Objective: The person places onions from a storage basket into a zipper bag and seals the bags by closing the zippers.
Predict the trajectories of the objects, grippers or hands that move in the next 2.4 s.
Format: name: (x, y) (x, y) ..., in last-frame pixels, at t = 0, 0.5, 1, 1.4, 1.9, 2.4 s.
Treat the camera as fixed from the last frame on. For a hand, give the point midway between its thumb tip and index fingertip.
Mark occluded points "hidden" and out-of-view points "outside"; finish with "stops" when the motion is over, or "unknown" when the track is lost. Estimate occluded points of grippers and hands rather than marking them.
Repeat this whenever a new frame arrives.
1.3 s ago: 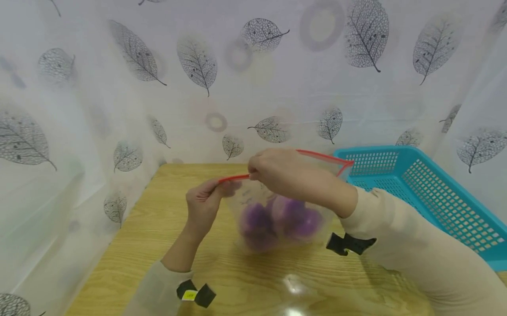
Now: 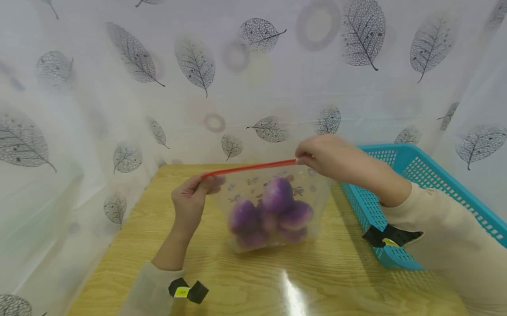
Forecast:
clear zipper bag of purple onions: (271, 205) (268, 203) (268, 206) (274, 218) (277, 219) hidden
left hand: (215, 177) (212, 176) (212, 178) (214, 182) (226, 169) unknown
right hand: (298, 162) (327, 156) (335, 161) (344, 167) (333, 163) unknown

